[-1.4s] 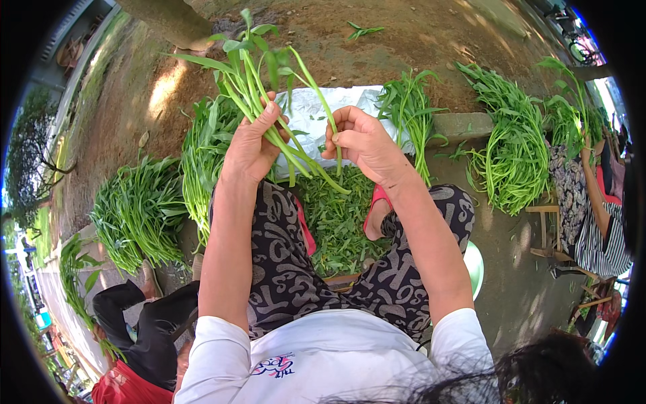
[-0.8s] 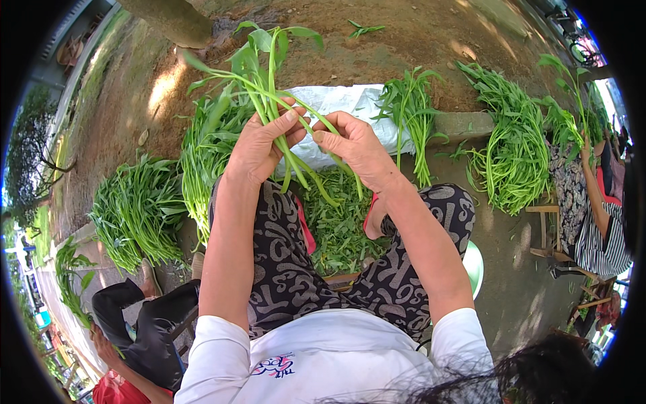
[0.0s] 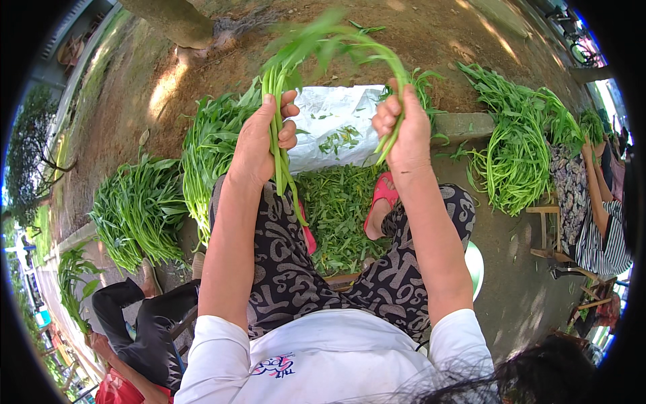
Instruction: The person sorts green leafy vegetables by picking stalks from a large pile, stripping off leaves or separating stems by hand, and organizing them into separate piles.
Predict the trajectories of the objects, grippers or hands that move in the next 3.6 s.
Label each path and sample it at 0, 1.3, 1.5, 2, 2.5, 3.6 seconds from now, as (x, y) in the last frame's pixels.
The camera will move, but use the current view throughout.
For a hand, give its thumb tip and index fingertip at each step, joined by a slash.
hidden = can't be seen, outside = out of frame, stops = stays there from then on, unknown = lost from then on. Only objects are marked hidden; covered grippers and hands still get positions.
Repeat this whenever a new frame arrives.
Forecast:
bunch of water spinach stalks: (396, 91) (350, 99) (359, 100) (438, 82) (446, 96) (359, 94)
left hand: (269, 96)/(294, 96) (295, 111)/(297, 97) (273, 104)/(276, 92) (243, 105)/(242, 100) (292, 112)/(283, 87) (335, 130)/(325, 97)
right hand: (409, 88)/(392, 86) (337, 123)/(332, 109) (356, 116)/(342, 107) (444, 91)/(432, 80) (426, 82)/(414, 86) (351, 106)/(350, 115)

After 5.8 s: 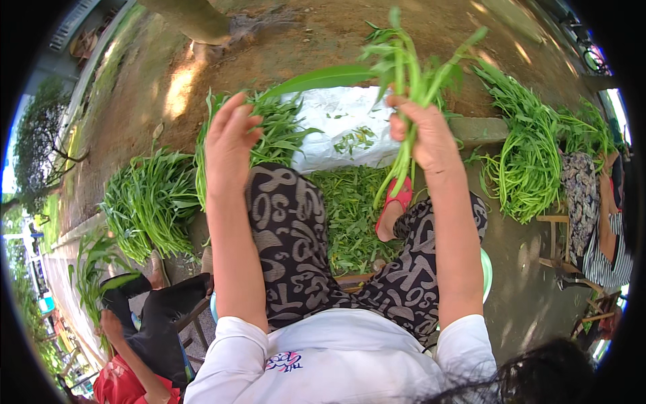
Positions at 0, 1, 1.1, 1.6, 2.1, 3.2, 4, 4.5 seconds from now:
bunch of water spinach stalks: (414, 96) (442, 106) (443, 107) (429, 106) (423, 102) stops
bunch of water spinach stalks: hidden hidden hidden hidden hidden (203, 186) (176, 180) (131, 131)
left hand: (242, 114)/(241, 103) (204, 207)/(199, 211) (207, 204)/(198, 206) (209, 204)/(206, 203) (224, 205)/(217, 203) (217, 199)/(203, 202) (175, 189)/(178, 193) (121, 125)/(131, 117)
right hand: (400, 99)/(390, 93) (440, 89)/(426, 81) (439, 89)/(425, 81) (426, 85)/(411, 79) (418, 82)/(403, 76) stops

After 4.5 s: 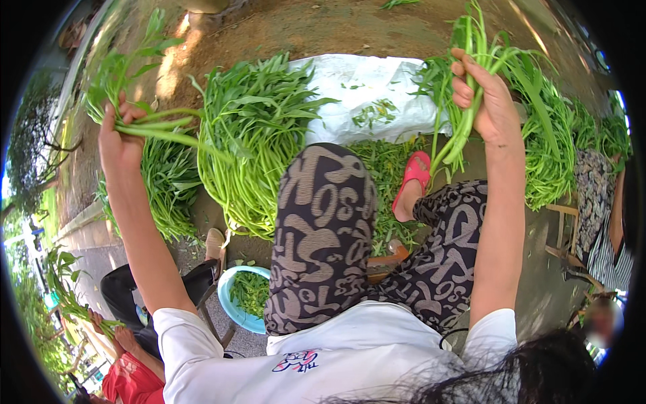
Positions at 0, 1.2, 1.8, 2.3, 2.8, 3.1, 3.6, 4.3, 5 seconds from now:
bunch of water spinach stalks: (474, 86) (444, 86) (431, 112) (453, 95) hidden hidden hidden hidden hidden
bunch of water spinach stalks: (126, 111) (296, 75) (305, 71) (336, 65) (354, 67) (358, 65) (396, 73) (397, 73) (481, 74)
left hand: (114, 105)/(126, 95) (289, 49)/(301, 47) (300, 53)/(312, 51) (347, 68)/(350, 57) (375, 68)/(370, 55) (381, 72)/(374, 57) (410, 89)/(406, 80) (381, 67)/(379, 62) (361, 59)/(370, 57)
right hand: (470, 61)/(454, 55) (437, 96)/(441, 99) (431, 150)/(435, 147) (403, 79)/(398, 74) (387, 92)/(388, 87) (445, 62)/(441, 63) (410, 70)/(409, 73) (413, 81)/(412, 74) (477, 62)/(475, 57)

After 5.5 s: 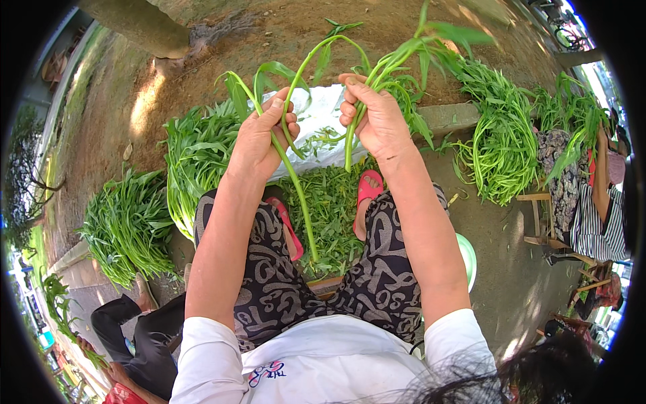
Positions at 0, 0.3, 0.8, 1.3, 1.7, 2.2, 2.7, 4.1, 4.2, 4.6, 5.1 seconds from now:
bunch of water spinach stalks: (371, 86) (371, 89) (349, 92) (344, 91) (344, 91) (343, 88) (338, 87) (351, 109) (335, 114) (330, 116) (348, 111)
left hand: (279, 99)/(289, 91) (295, 104)/(306, 95) (307, 107)/(320, 106) (307, 109)/(319, 109) (301, 111)/(317, 109) (302, 108)/(317, 108) (303, 111)/(318, 111) (271, 102)/(287, 96) (272, 101)/(286, 94) (274, 104)/(281, 96) (256, 106)/(261, 106)
right hand: (351, 81)/(344, 81) (344, 83)/(338, 81) (327, 95)/(324, 100) (326, 97)/(323, 110) (326, 101)/(324, 111) (326, 95)/(323, 109) (327, 109)/(331, 105) (324, 114)/(324, 114) (308, 131)/(311, 124) (307, 141)/(306, 135) (334, 118)/(333, 114)

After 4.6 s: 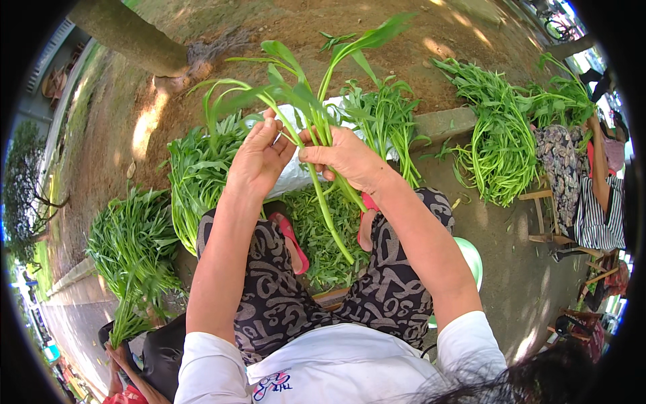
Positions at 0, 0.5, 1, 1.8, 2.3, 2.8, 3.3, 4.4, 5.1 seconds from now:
bunch of water spinach stalks: (321, 129) (339, 123) (357, 113) (384, 108) (378, 114) (367, 114) (369, 111) (373, 103) (368, 98)
bunch of water spinach stalks: hidden hidden hidden hidden hidden (173, 231) (158, 231) (144, 181) (71, 131)
left hand: (267, 120)/(274, 111) (250, 123)/(254, 123) (334, 175)/(333, 158) (181, 253)/(179, 256) (190, 244)/(179, 245) (185, 242)/(183, 241) (171, 246)/(164, 243) (156, 203)/(152, 196) (86, 137)/(83, 123)
right hand: (300, 154)/(299, 149) (325, 131)/(325, 127) (342, 105)/(340, 108) (379, 87)/(372, 89) (372, 91)/(365, 93) (362, 92)/(355, 94) (361, 90)/(355, 91) (361, 84)/(356, 87) (354, 85)/(349, 89)

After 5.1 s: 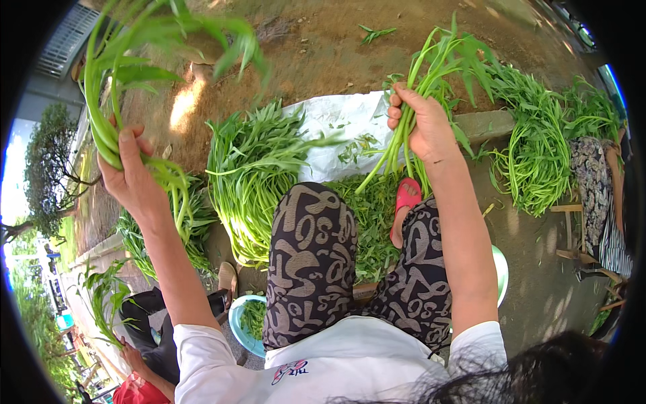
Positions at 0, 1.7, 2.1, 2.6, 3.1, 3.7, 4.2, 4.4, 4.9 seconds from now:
bunch of water spinach stalks: (416, 101) (409, 101) (425, 116) (418, 113) (403, 107) (407, 104) (414, 112) (420, 108) (472, 110)
bunch of water spinach stalks: (113, 121) (343, 133) (290, 130) (323, 133) (364, 146) (375, 160) (339, 156) (330, 149) (312, 151)
left hand: (131, 127)/(126, 114) (358, 135)/(353, 122) (294, 118)/(296, 110) (335, 133)/(335, 117) (376, 159)/(378, 143) (376, 149)/(386, 142) (351, 144)/(340, 137) (341, 140)/(331, 132) (292, 129)/(284, 124)
right hand: (402, 87)/(397, 90) (387, 110)/(383, 106) (417, 103)/(409, 97) (400, 109)/(398, 104) (380, 112)/(381, 109) (381, 119)/(382, 108) (393, 116)/(392, 107) (406, 109)/(402, 102) (475, 91)/(469, 85)

